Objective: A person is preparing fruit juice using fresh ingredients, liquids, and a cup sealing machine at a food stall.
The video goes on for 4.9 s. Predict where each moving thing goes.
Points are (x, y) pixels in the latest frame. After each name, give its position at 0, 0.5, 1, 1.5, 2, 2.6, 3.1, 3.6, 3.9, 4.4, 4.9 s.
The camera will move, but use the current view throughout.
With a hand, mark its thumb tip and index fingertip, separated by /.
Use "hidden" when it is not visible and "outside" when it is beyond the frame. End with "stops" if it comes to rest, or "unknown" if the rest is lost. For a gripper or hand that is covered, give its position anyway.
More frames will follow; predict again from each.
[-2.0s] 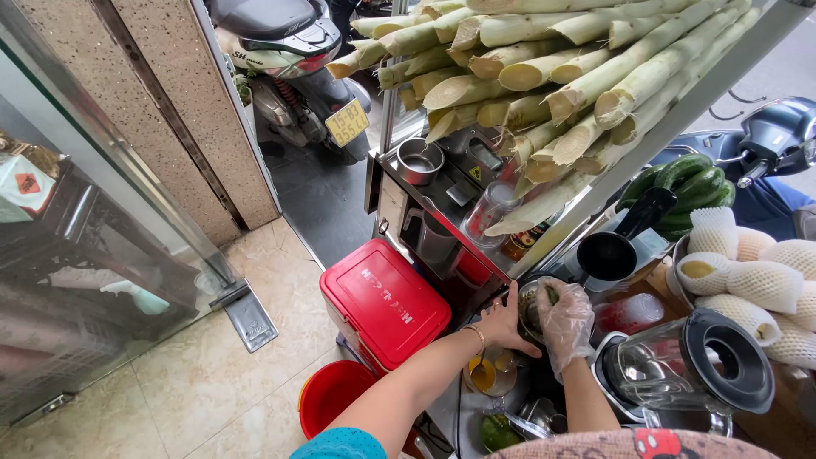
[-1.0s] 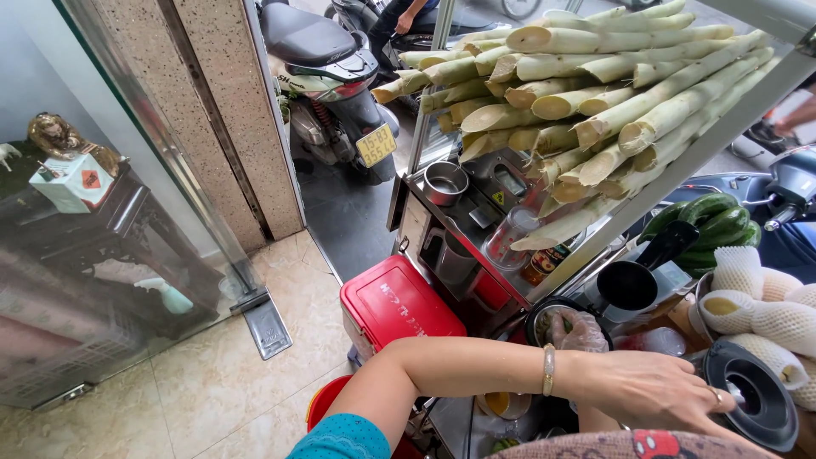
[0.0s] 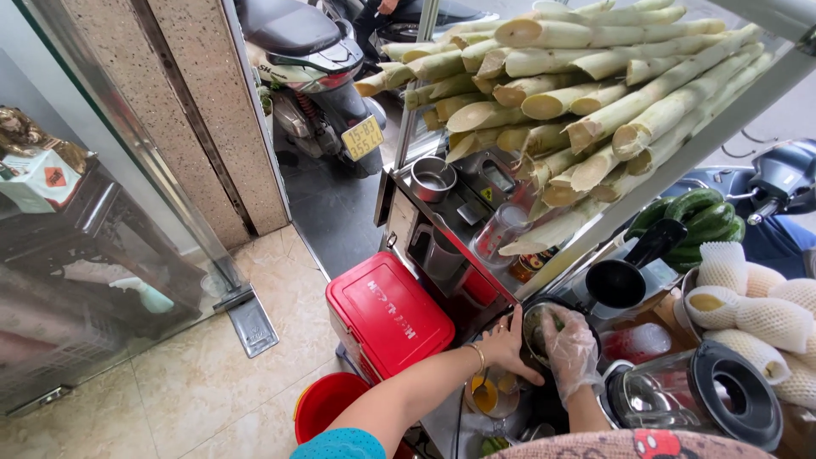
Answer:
left hand: (540, 382)/(515, 303) (543, 365)/(514, 303) stops

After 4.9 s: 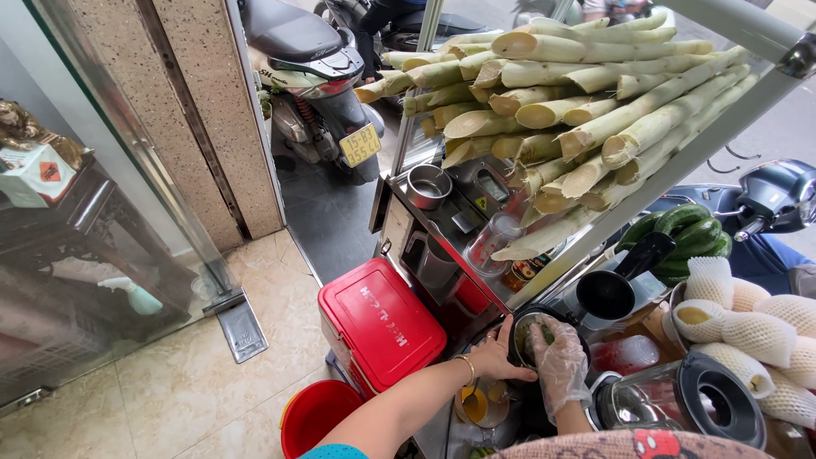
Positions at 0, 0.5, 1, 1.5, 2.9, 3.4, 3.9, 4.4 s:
green-skinned orange half: (547, 334) (551, 330) hidden hidden (629, 344) (557, 432) (568, 443) (568, 443)
green-skinned orange half: (482, 454) (482, 454) (482, 454) (482, 454) (482, 454) (477, 410) (469, 407) (456, 401)
left hand: (535, 382)/(507, 316) (532, 379)/(508, 315) (566, 352)/(576, 320) (563, 333)/(568, 323) (541, 329)/(551, 303) (457, 430)/(455, 386) (462, 430)/(452, 384) (449, 418)/(443, 384)
right hand: (535, 328)/(543, 319) (540, 321)/(543, 311) (542, 334)/(536, 317) (535, 320)/(531, 308) (553, 337)/(567, 318) (492, 458)/(510, 453) (485, 435)/(492, 425) (473, 425)/(479, 420)

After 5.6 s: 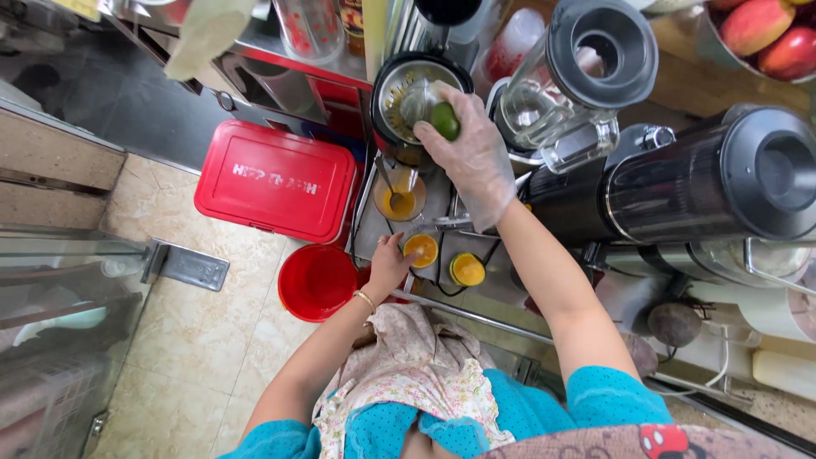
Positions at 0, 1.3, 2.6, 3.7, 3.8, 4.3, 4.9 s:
orange half with exposed flesh: (421, 250) (432, 264) stops
left hand: (415, 255)/(401, 233) (474, 82)/(473, 54) (472, 92)/(472, 64) (470, 94)/(473, 71) (471, 95)/(472, 70) (466, 93)/(465, 74) (471, 94)/(474, 83)
right hand: (420, 127)/(439, 89) (452, 83)/(429, 70) (428, 99)/(420, 87) (427, 109)/(425, 84) (437, 103)/(426, 86) (428, 108)/(420, 91) (441, 106)/(437, 84)

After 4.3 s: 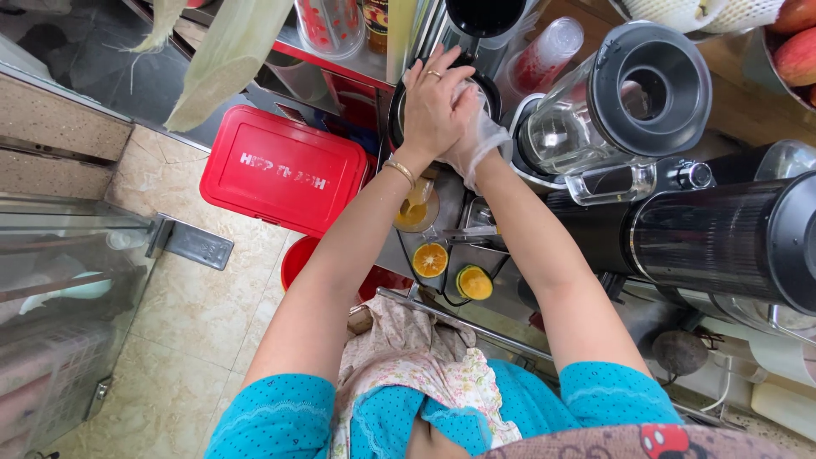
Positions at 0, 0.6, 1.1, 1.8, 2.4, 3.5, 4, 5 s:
left hand: (470, 93)/(471, 73) (476, 95)/(480, 83) (480, 100)/(484, 88) (481, 102)/(485, 87) (490, 101)/(491, 87) unknown
right hand: (432, 104)/(424, 85) (445, 103)/(442, 79) (466, 103)/(452, 83) (476, 104)/(454, 85) (471, 106)/(452, 89) (448, 109)/(430, 101) (431, 103)/(421, 88) (449, 102)/(442, 77)

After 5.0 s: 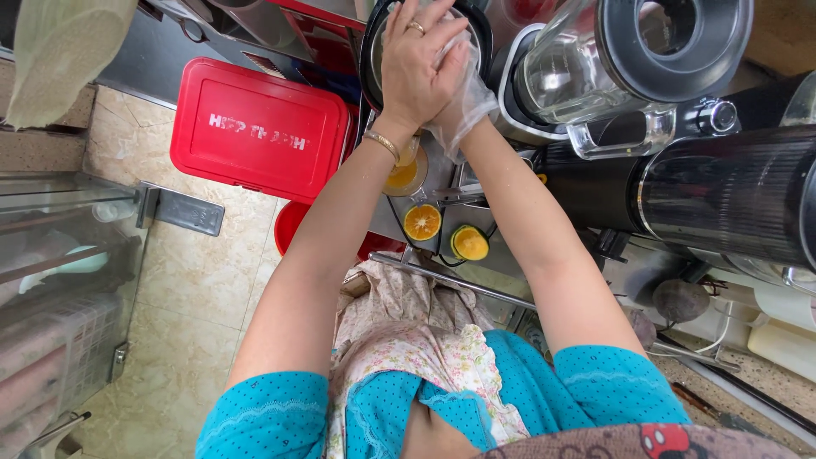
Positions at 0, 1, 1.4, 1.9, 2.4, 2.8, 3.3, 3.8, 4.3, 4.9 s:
green-skinned orange half: hidden hidden (420, 33) (423, 64) hidden hidden hidden hidden hidden hidden
right hand: (440, 40)/(430, 6) (400, 38)/(399, 14) (401, 31)/(404, 25) (399, 54)/(402, 44) (502, 12)/outside (484, 12)/outside (448, 8)/outside (442, 13)/outside (421, 43)/(412, 20) (405, 74)/(395, 58)

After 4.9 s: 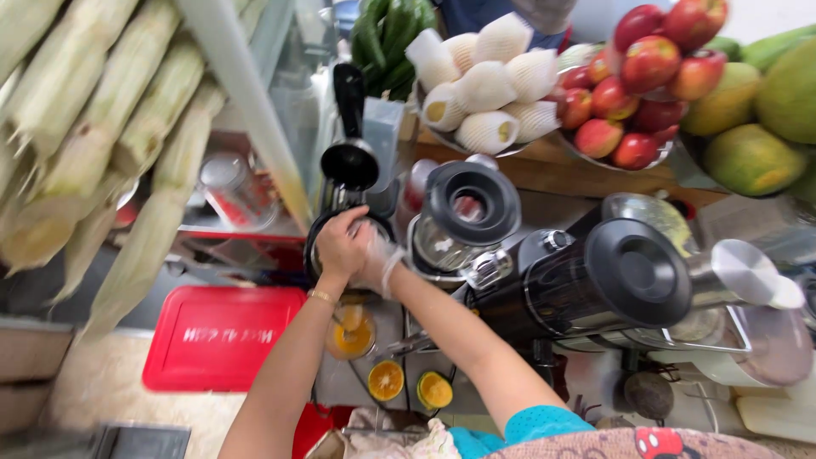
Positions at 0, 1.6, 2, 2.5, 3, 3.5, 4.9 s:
red cooler lid: (227, 337) (227, 337) (228, 333) (230, 313) (228, 310) (231, 326) (231, 326)
left hand: (365, 219)/(364, 204) (366, 231)/(356, 212) (269, 358)/(233, 381) (308, 336)/(262, 353) (295, 346)/(251, 345) (351, 238)/(330, 206) (376, 216)/(375, 203)
right hand: (336, 264)/(327, 255) (347, 247)/(340, 238) (334, 242)/(331, 232) (337, 239)/(338, 231) (332, 239)/(338, 235) (338, 246)/(335, 236) (344, 239)/(338, 220)

